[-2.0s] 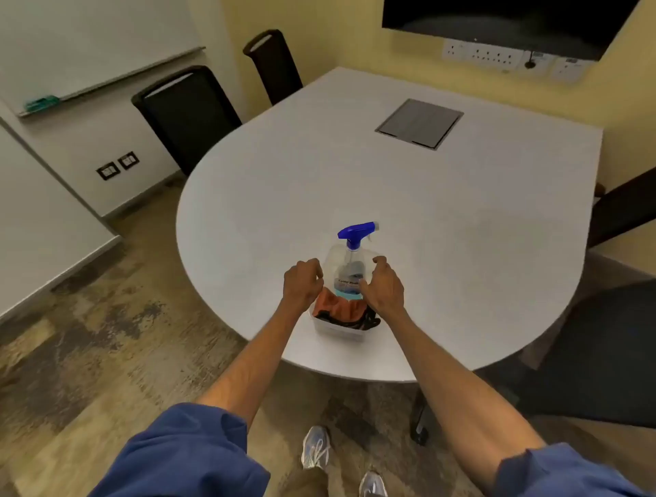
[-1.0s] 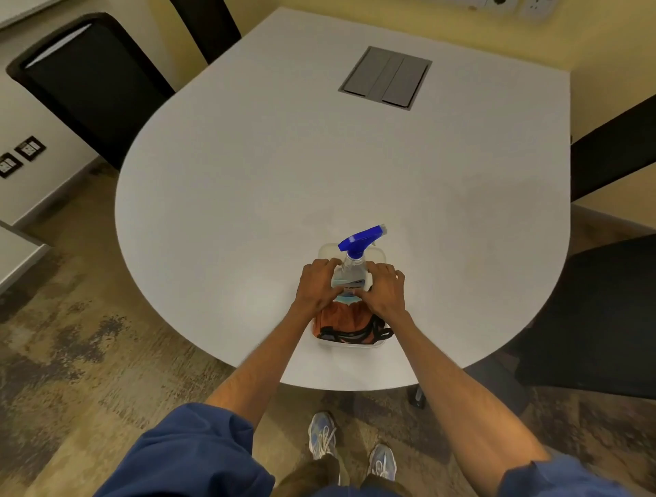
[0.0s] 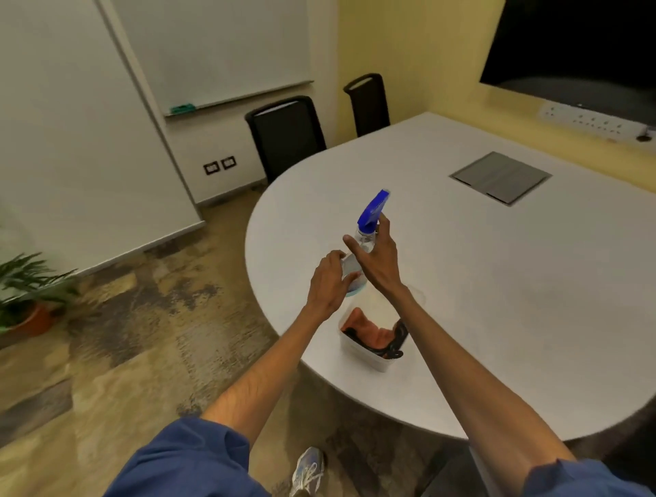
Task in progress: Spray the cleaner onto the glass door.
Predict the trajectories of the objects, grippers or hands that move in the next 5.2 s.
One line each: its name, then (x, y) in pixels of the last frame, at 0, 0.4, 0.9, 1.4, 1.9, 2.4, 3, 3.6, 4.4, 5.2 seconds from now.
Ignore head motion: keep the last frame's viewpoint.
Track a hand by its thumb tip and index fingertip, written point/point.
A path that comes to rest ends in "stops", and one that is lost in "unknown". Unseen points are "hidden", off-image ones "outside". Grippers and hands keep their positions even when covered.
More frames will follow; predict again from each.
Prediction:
clear spray bottle with blue trigger: (363, 246) (283, 283) outside hidden hidden hidden hidden hidden hidden hidden
left hand: (360, 271)/(343, 257) (296, 306)/(266, 289) outside unknown
right hand: (344, 238)/(372, 217) (261, 270)/(287, 229) outside unknown

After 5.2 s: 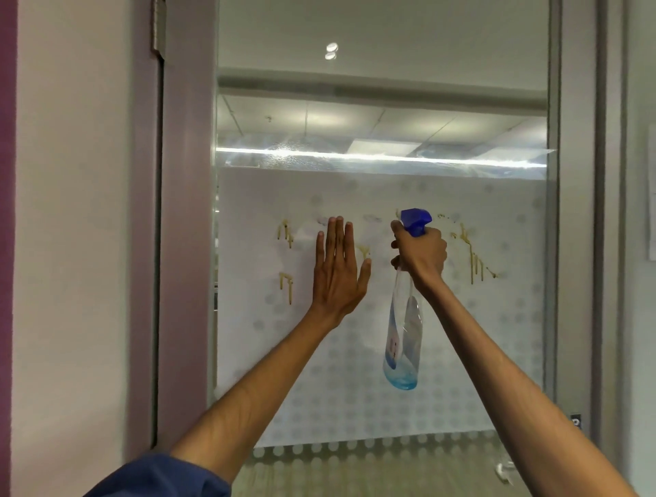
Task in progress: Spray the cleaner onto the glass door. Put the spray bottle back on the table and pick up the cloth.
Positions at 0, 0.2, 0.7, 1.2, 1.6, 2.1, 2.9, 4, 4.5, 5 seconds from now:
clear spray bottle with blue trigger: (406, 301) (430, 301) (436, 303) (443, 301) (448, 300) (467, 304) (431, 368) outside outside hidden
left hand: (366, 259)/(345, 226) (376, 252)/(355, 220) (382, 249)/(358, 221) (398, 248)/(377, 221) (403, 247)/(380, 221) (413, 248)/(388, 222) (363, 314)/(342, 287) outside outside unknown
right hand: (398, 220)/(403, 235) (420, 221)/(424, 236) (423, 226)/(429, 238) (427, 226)/(434, 238) (435, 228)/(440, 240) (458, 232)/(469, 240) (418, 295)/(426, 302) (369, 447)/(381, 480) outside unknown

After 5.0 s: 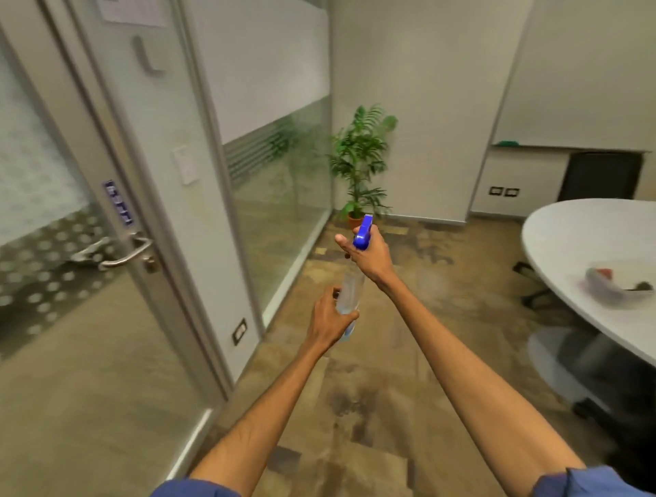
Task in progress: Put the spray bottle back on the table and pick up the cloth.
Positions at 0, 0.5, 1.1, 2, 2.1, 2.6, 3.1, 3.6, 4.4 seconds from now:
clear spray bottle with blue trigger: (352, 281) (505, 272) (601, 259) outside outside outside outside stops
orange cloth with black trim: (615, 280) (615, 280) (615, 280) (615, 280) (615, 280) (615, 280) (615, 280) (615, 280) (643, 263)
left hand: (360, 312)/(344, 296) (503, 299)/(485, 282) (592, 280)/(582, 265) outside outside outside outside (632, 270)/(630, 267) (639, 255)/(629, 254)
right hand: (337, 237)/(357, 240) (498, 251)/(513, 235) (599, 239)/(626, 234) outside outside outside outside (644, 277)/(652, 283) outside

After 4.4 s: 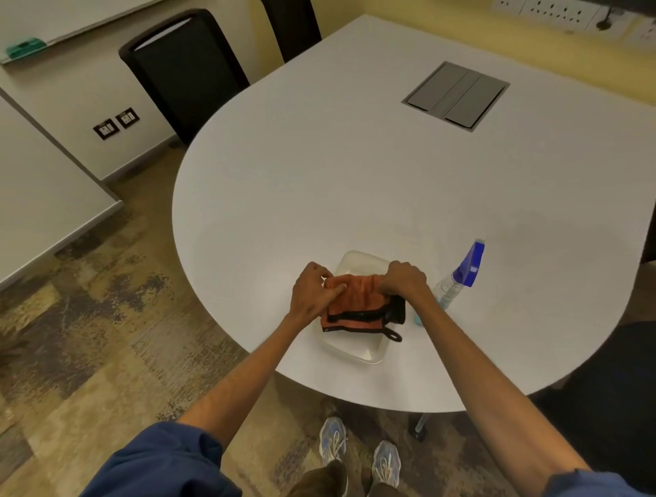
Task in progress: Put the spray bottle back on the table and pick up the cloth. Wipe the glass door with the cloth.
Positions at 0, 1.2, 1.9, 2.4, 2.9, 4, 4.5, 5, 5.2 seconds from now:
orange cloth with black trim: (361, 304) (230, 345) outside hidden hidden hidden hidden hidden hidden
left hand: (345, 285)/(332, 281) (180, 352)/(183, 341) outside unknown
right hand: (382, 284)/(390, 275) (269, 294)/(251, 297) outside unknown

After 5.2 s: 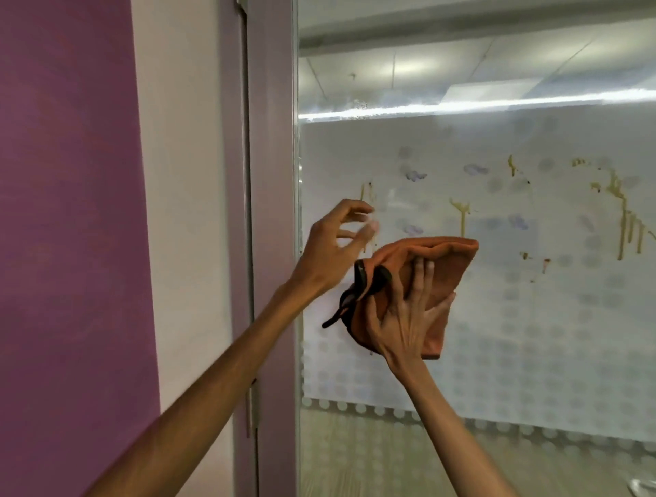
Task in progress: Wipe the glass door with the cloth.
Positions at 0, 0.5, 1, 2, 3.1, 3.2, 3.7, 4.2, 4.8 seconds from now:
orange cloth with black trim: (405, 293) (393, 300) (384, 333) (450, 332) (526, 326) (508, 339) (512, 346) (463, 319) (436, 265)
left hand: (375, 225)/(372, 210) (324, 238)/(320, 210) (324, 241)/(318, 213) (343, 292)/(326, 263) (397, 316)/(384, 286) (408, 320)/(397, 290) (412, 323)/(403, 291) (360, 286)/(348, 257) (325, 257)/(319, 230)
right hand: (372, 293)/(391, 262) (360, 308)/(383, 280) (364, 336)/(381, 329) (438, 338)/(440, 306) (494, 315)/(518, 286) (486, 342)/(496, 306) (495, 350)/(494, 314) (441, 321)/(439, 291) (410, 257)/(423, 232)

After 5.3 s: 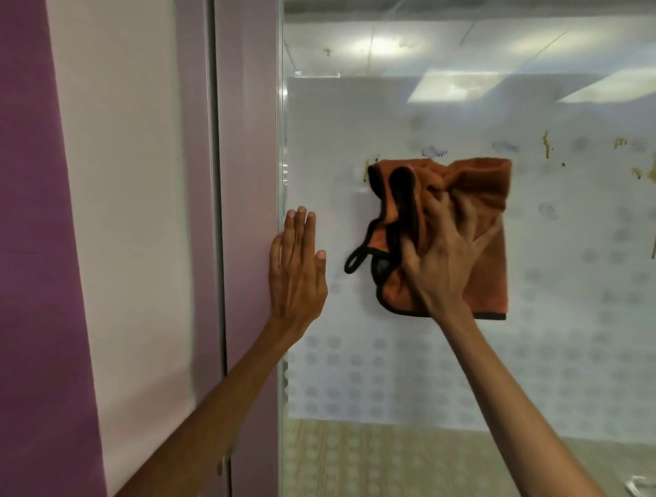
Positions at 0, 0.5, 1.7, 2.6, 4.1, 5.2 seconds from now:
orange cloth with black trim: (441, 237) (406, 216) (447, 132) (430, 194) (566, 219) (596, 183)
left hand: (314, 248)/(305, 213) (312, 246)/(302, 210) (316, 195)/(307, 157) (310, 206)/(302, 171) (418, 211)/(417, 171) (472, 209)/(459, 169)
right hand: (404, 229)/(423, 192) (366, 212)/(371, 173) (408, 111)/(427, 67) (398, 195)/(400, 156) (537, 218)/(534, 174) (569, 179)/(575, 138)

